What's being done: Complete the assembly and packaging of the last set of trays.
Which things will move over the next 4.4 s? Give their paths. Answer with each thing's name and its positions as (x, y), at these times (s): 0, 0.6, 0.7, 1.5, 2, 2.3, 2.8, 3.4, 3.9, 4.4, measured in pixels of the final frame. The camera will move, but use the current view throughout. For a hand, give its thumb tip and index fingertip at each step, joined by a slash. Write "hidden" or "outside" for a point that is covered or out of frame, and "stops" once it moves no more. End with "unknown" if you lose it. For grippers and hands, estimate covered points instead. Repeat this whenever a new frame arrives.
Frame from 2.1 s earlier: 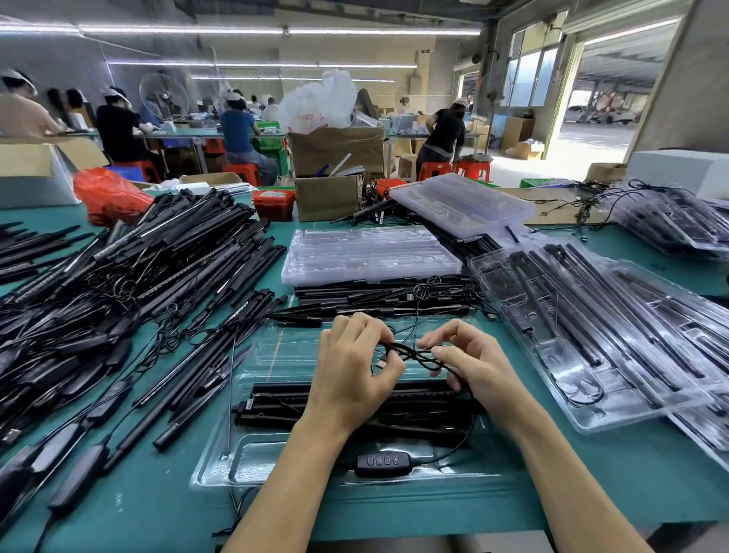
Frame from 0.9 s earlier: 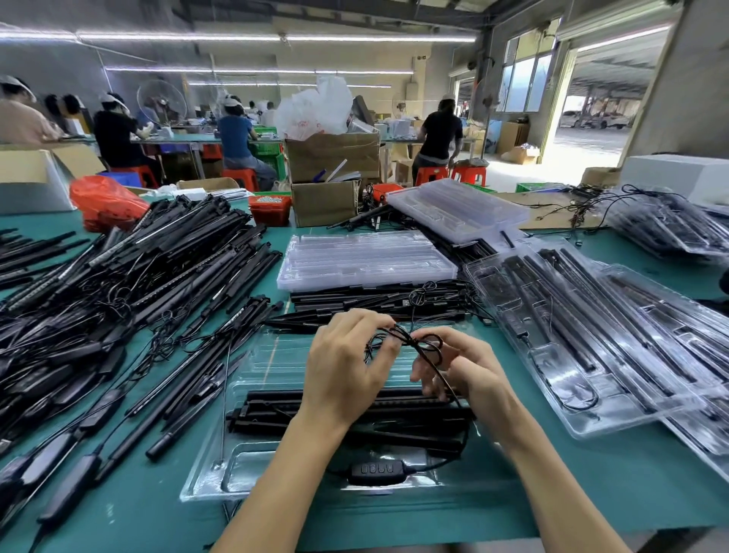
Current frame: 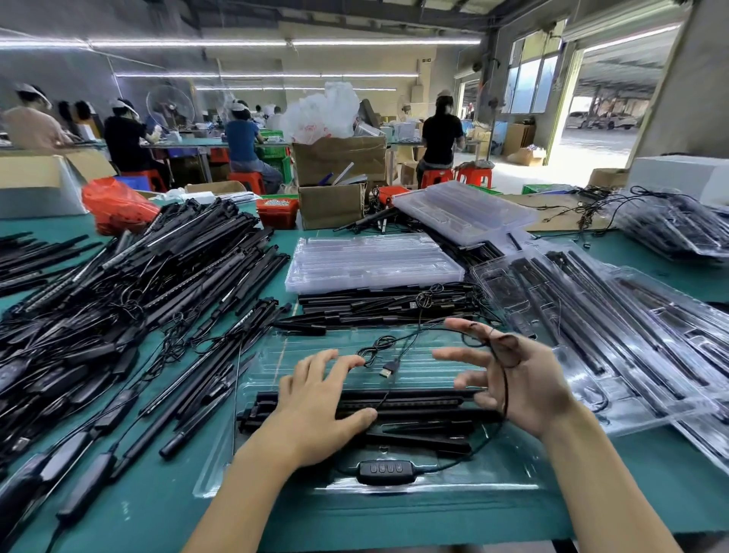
left hand: (374, 406)/(365, 356) (370, 397)/(358, 354) (369, 398)/(357, 353) (372, 400)/(359, 356) (366, 394)/(358, 353) (367, 394)/(359, 354) (366, 393)/(357, 354) (367, 395)/(358, 353) (390, 358)/(374, 343) (373, 350)/(369, 354)
right hand: (486, 329)/(444, 328) (485, 339)/(489, 332) (504, 335)/(511, 326) (453, 410)/(474, 415) (451, 446)/(458, 437) (456, 448)/(492, 442) (459, 453)/(509, 454) (449, 451)/(460, 431) (448, 454)/(457, 435) (448, 453)/(459, 441)

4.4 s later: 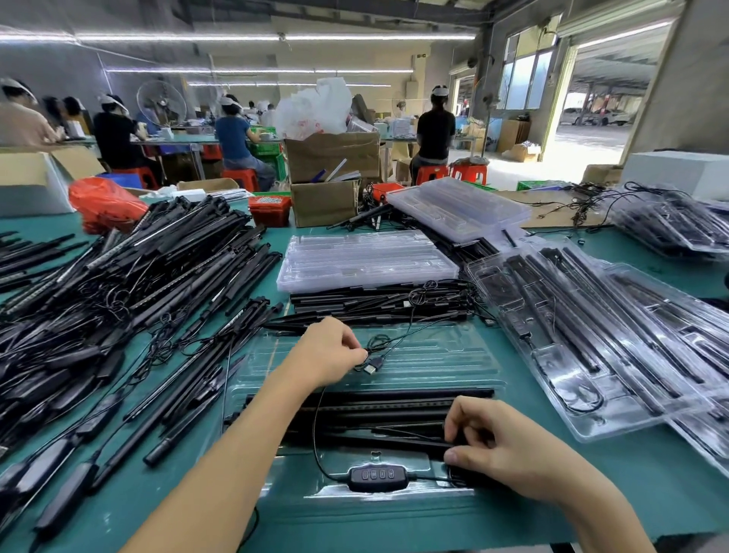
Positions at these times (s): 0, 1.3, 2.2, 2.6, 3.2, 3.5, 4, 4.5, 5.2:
clear plastic clamshell tray: (360, 412) (360, 412) (360, 412) (360, 412) (360, 412) (360, 412) (366, 409) (366, 407) (370, 385)
black LED bar lamp with USB cable and controller: (362, 423) (365, 423) (364, 423) (361, 422) (360, 423) (361, 423) (366, 423) (365, 427) (369, 392)
left hand: (365, 350)/(362, 354) (357, 307)/(359, 300) (342, 337)/(338, 341) (84, 308)/(119, 314) (186, 317)/(172, 311) (306, 330)/(312, 339) (316, 328)/(313, 323) (314, 302)/(305, 291) (341, 306)/(299, 340)
right hand: (442, 455)/(453, 443) (441, 454)/(452, 442) (442, 452)/(455, 442) (443, 452)/(455, 444) (443, 450)/(456, 441) (440, 451)/(453, 443) (446, 452)/(454, 439) (444, 451)/(457, 443) (437, 411)/(450, 401)

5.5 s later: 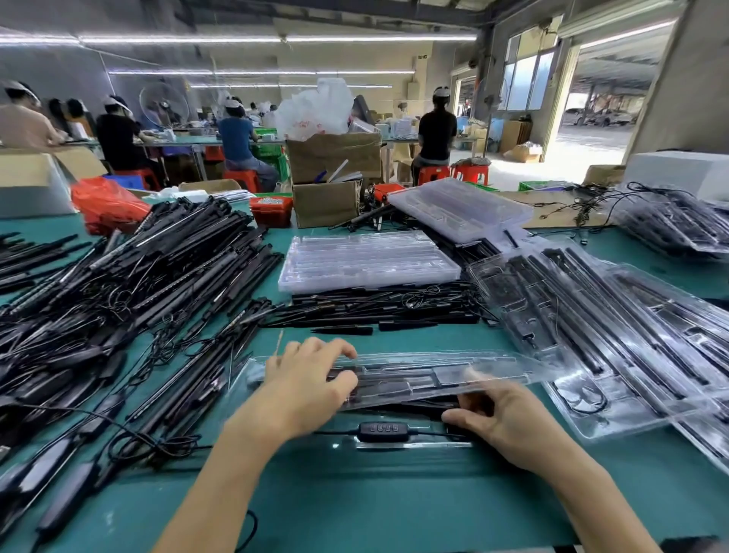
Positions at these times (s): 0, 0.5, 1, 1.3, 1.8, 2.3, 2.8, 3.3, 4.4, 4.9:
left hand: (348, 373)/(357, 360) (383, 398)/(361, 355) (387, 414)/(360, 360) (389, 414)/(361, 360) (384, 412)/(358, 359) (382, 414)/(357, 362) (380, 408)/(356, 358) (382, 412)/(357, 363) (380, 416)/(357, 358) (385, 434)/(357, 358)
right hand: (439, 415)/(470, 415) (491, 437)/(480, 419) (545, 389)/(558, 429) (514, 405)/(546, 438) (516, 408)/(528, 424) (513, 409)/(524, 432) (513, 406)/(521, 419) (513, 401)/(538, 392) (371, 413)/(395, 377) (362, 418)/(390, 378)

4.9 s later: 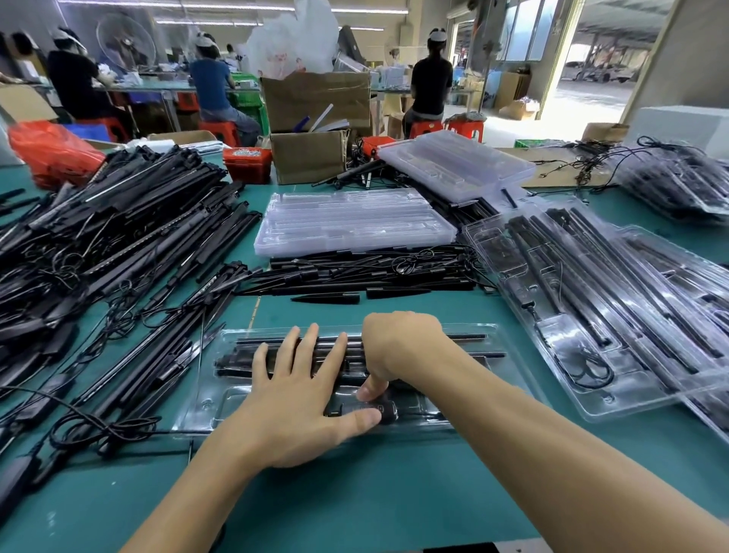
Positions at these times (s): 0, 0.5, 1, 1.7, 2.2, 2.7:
clear plastic clamshell tray: (362, 380) (360, 381) (360, 383) (380, 364) (384, 364) (381, 350)
black LED bar lamp with USB cable and controller: (362, 374) (360, 375) (360, 375) (374, 359) (376, 360) (372, 346)
left hand: (374, 415)/(344, 330) (364, 406)/(342, 332) (335, 375)/(331, 325) (203, 423)/(215, 405) (232, 422)/(199, 432) (215, 389)/(209, 380)
right hand: (348, 394)/(381, 352) (357, 391)/(370, 362) (359, 396)/(380, 373) (382, 373)/(401, 349) (387, 373)/(403, 348) (384, 326)/(411, 309)

